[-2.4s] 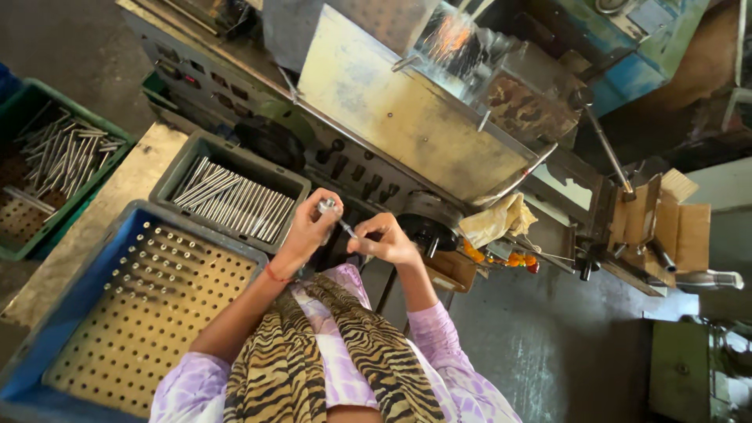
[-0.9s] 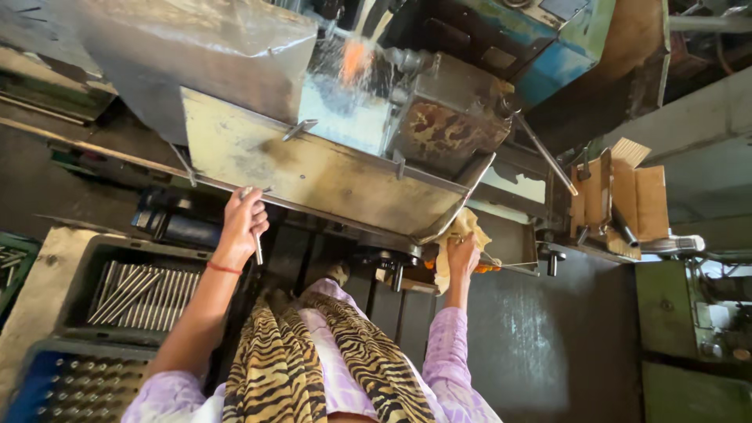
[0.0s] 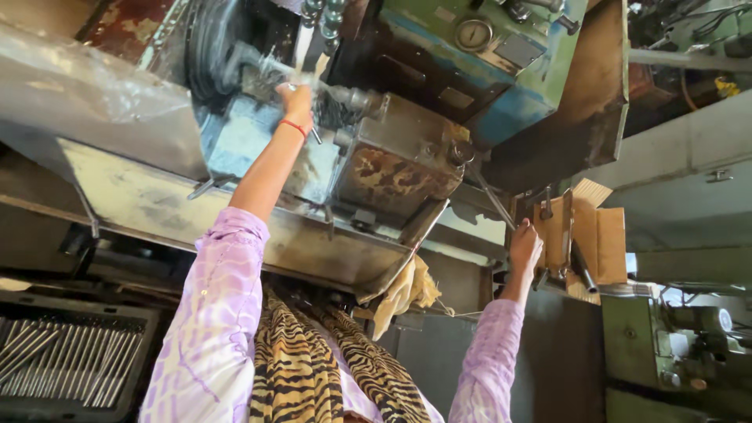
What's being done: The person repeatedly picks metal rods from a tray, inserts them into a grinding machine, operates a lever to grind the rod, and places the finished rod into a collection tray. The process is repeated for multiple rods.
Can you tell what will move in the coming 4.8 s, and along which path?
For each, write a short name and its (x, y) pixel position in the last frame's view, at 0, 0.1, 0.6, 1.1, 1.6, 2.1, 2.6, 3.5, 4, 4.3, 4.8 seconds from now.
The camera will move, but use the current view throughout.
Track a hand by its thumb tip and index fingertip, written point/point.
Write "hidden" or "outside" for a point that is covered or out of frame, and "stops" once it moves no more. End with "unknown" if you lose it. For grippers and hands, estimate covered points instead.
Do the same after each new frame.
steel rod: (310, 126) (310, 122) (305, 120) (303, 114) (303, 112) (306, 103) (319, 79) (301, 77) stops
steel rod: hidden hidden hidden hidden (301, 80) (303, 89) (311, 83) (291, 83) (269, 154) (171, 215) (5, 323)
small metal drive clamp: hidden hidden hidden hidden hidden hidden (299, 57) (271, 64) (260, 63) (260, 63) hidden
small metal drive clamp: hidden hidden hidden hidden (272, 65) (279, 67) (287, 58) (263, 70) (263, 119) (165, 219) outside
left hand: (307, 73)/(290, 65) (306, 73)/(292, 63) (305, 72)/(296, 71) (306, 72)/(300, 71) (303, 72)/(292, 62) (309, 61)/(296, 57) (322, 66)/(305, 51) (292, 52)/(273, 50) (284, 123)/(277, 137) (192, 214)/(185, 231) outside/(15, 319)
right hand: (525, 214)/(522, 226) (525, 215)/(521, 226) (527, 219)/(522, 227) (527, 219)/(521, 229) (528, 218)/(523, 227) (528, 219)/(521, 230) (531, 216)/(523, 230) (529, 239)/(527, 243) (418, 318)/(413, 317) (435, 303)/(433, 311) (363, 230)/(370, 228)

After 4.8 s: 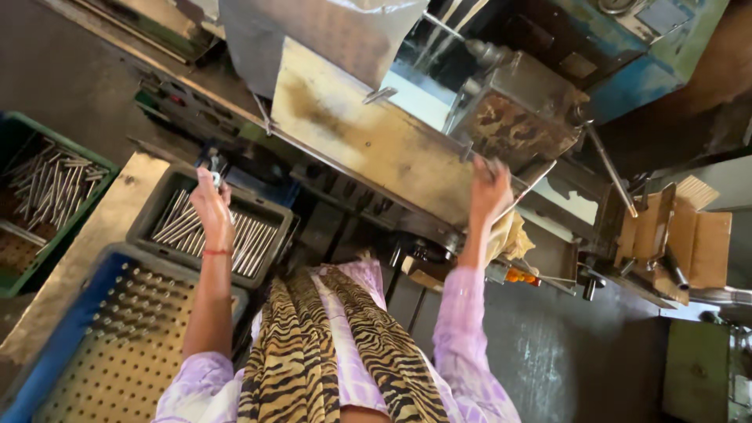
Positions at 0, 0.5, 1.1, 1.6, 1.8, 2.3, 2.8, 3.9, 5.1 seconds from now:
steel rod: (216, 182) (264, 201) (258, 219) (250, 247) (261, 227) (262, 228) (248, 228) hidden (124, 334)
small metal drive clamp: (215, 172) (234, 203) (222, 222) (220, 250) (220, 229) (261, 223) (249, 226) (284, 188) (288, 250)
small metal snap gauge: (472, 154) (322, 191) (265, 237) (281, 236) (293, 239) (467, 130) (449, 144) stops
left hand: (209, 167)/(221, 181) (225, 181)/(217, 177) (206, 197)/(205, 206) (219, 231)/(221, 225) (205, 204)/(204, 210) (279, 221)/(271, 220) (266, 211)/(261, 234) (264, 250)/(247, 231) (117, 317)/(118, 317)
right hand: (486, 166)/(491, 167) (340, 191)/(332, 183) (272, 226)/(273, 228) (287, 224)/(291, 231) (314, 224)/(308, 232) (462, 119)/(473, 130) (291, 221)/(287, 233) (314, 201)/(311, 195) (308, 255)/(308, 247)

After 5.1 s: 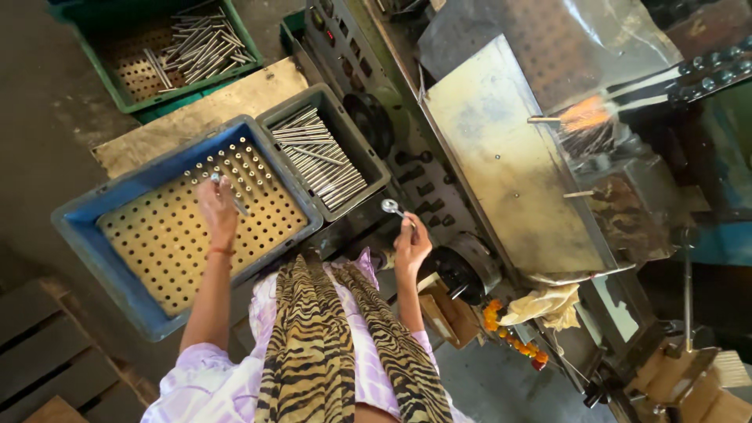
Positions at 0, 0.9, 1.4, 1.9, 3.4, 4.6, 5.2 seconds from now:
steel rod: hidden hidden hidden hidden hidden (609, 107) (608, 124)
steel rod: hidden (382, 211) (376, 228) (415, 236) (459, 229) (588, 133) (604, 125)
long steel lever: (689, 300) (689, 300) (689, 300) (689, 300) (689, 300) (671, 303) (671, 299)
small metal drive clamp: hidden hidden hidden hidden hidden (601, 87) (619, 93)
small metal drive clamp: (390, 207) (395, 203) (410, 206) (428, 230) (470, 227) hidden (622, 105)
left hand: (233, 179)/(230, 179) (397, 216)/(399, 196) (419, 214)/(416, 212) (439, 246)/(436, 234) (479, 237)/(476, 232) (620, 107)/(618, 94) (630, 115)/(628, 96)
right hand: (406, 220)/(406, 214) (423, 223)/(412, 217) (429, 231)/(430, 231) (445, 259)/(448, 251) (479, 263)/(471, 267) (697, 330)/(676, 339) (703, 334)/(682, 340)

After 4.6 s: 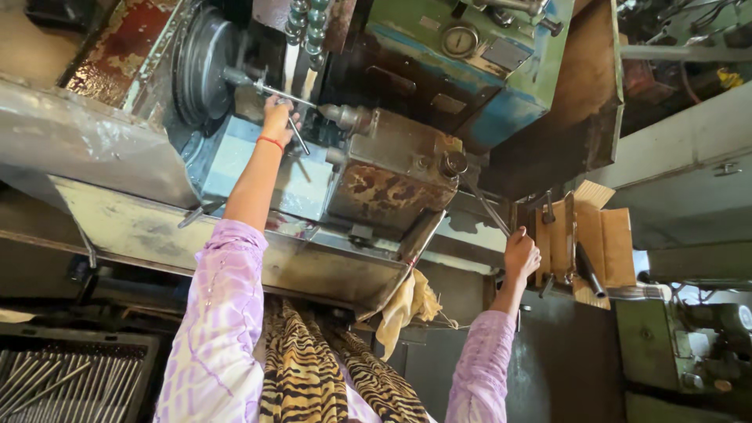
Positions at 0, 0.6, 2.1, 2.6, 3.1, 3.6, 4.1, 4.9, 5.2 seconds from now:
steel rod: (288, 96) (303, 111) (280, 99) (280, 98) (277, 99) (277, 97) (275, 99) (179, 236) (110, 307)
steel rod: (296, 133) (301, 115) (287, 97) (287, 96) (286, 96) (286, 97) (286, 98) (272, 101) (272, 101)
small metal drive clamp: (260, 86) (280, 80) (246, 88) (247, 87) (246, 87) (245, 86) (245, 86) (175, 228) (105, 305)
small metal drive clamp: hidden (297, 86) (257, 85) (256, 83) (255, 85) (254, 85) (254, 86) (221, 96) hidden
left hand: (295, 91)/(284, 78) (312, 91)/(294, 74) (284, 75)/(255, 67) (273, 66)/(252, 66) (271, 63)/(251, 65) (272, 62)/(250, 66) (272, 61)/(251, 65) (207, 226)/(202, 241) (133, 299)/(110, 303)
right hand: (522, 224)/(517, 238) (527, 222)/(521, 236) (520, 228)/(516, 240) (520, 236)/(519, 244) (513, 241)/(515, 250) (506, 241)/(515, 241) (507, 241)/(523, 237) (412, 332)/(399, 334) (267, 311)/(264, 312)

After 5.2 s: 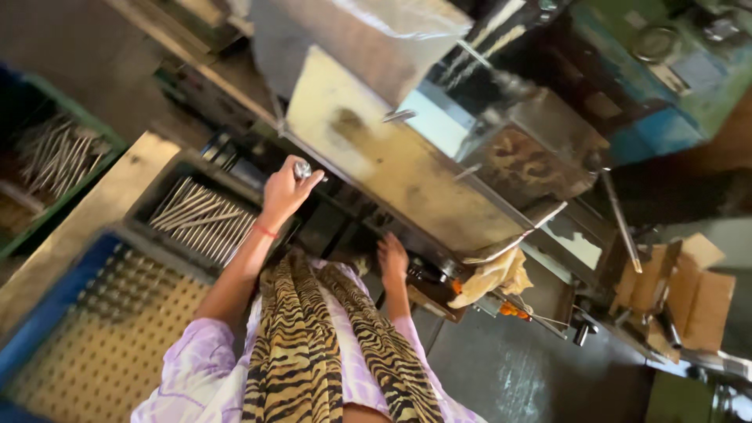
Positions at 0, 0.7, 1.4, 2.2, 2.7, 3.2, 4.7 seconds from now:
steel rod: (302, 174) (227, 232) (175, 272) (129, 309) hidden hidden hidden
steel rod: hidden hidden hidden hidden (163, 305) (256, 294) (256, 320)
small metal drive clamp: (302, 170) (231, 227) (254, 192) (308, 254) (275, 261) (267, 261) (280, 278)
left hand: (322, 174)/(304, 171) (247, 215)/(225, 231) (240, 239)/(233, 220) (135, 299)/(133, 302) (162, 277)/(167, 262) (276, 269)/(270, 249) (295, 292)/(291, 288)
right hand: (392, 230)/(386, 232) (265, 206)/(259, 215) (282, 208)/(283, 200) (325, 264)/(327, 257) (300, 272)/(301, 263) (299, 275)/(297, 267) (304, 301)/(313, 297)

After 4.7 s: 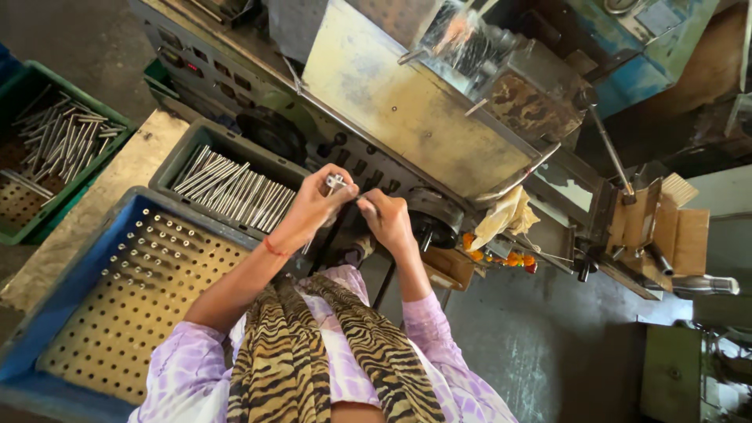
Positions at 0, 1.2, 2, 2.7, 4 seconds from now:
steel rod: (320, 217) (294, 232) (286, 192) (452, 87) (463, 51)
small metal drive clamp: (336, 182) (296, 195) (276, 164) hidden hidden
left hand: (353, 189)/(348, 188) (294, 193)/(292, 203) (271, 153)/(274, 167) (472, 51)/(464, 55) (474, 11)/(473, 10)
right hand: (358, 204)/(363, 204) (344, 233)/(355, 238) (404, 192)/(404, 204) (640, 155)/(636, 166) (638, 172)/(624, 186)

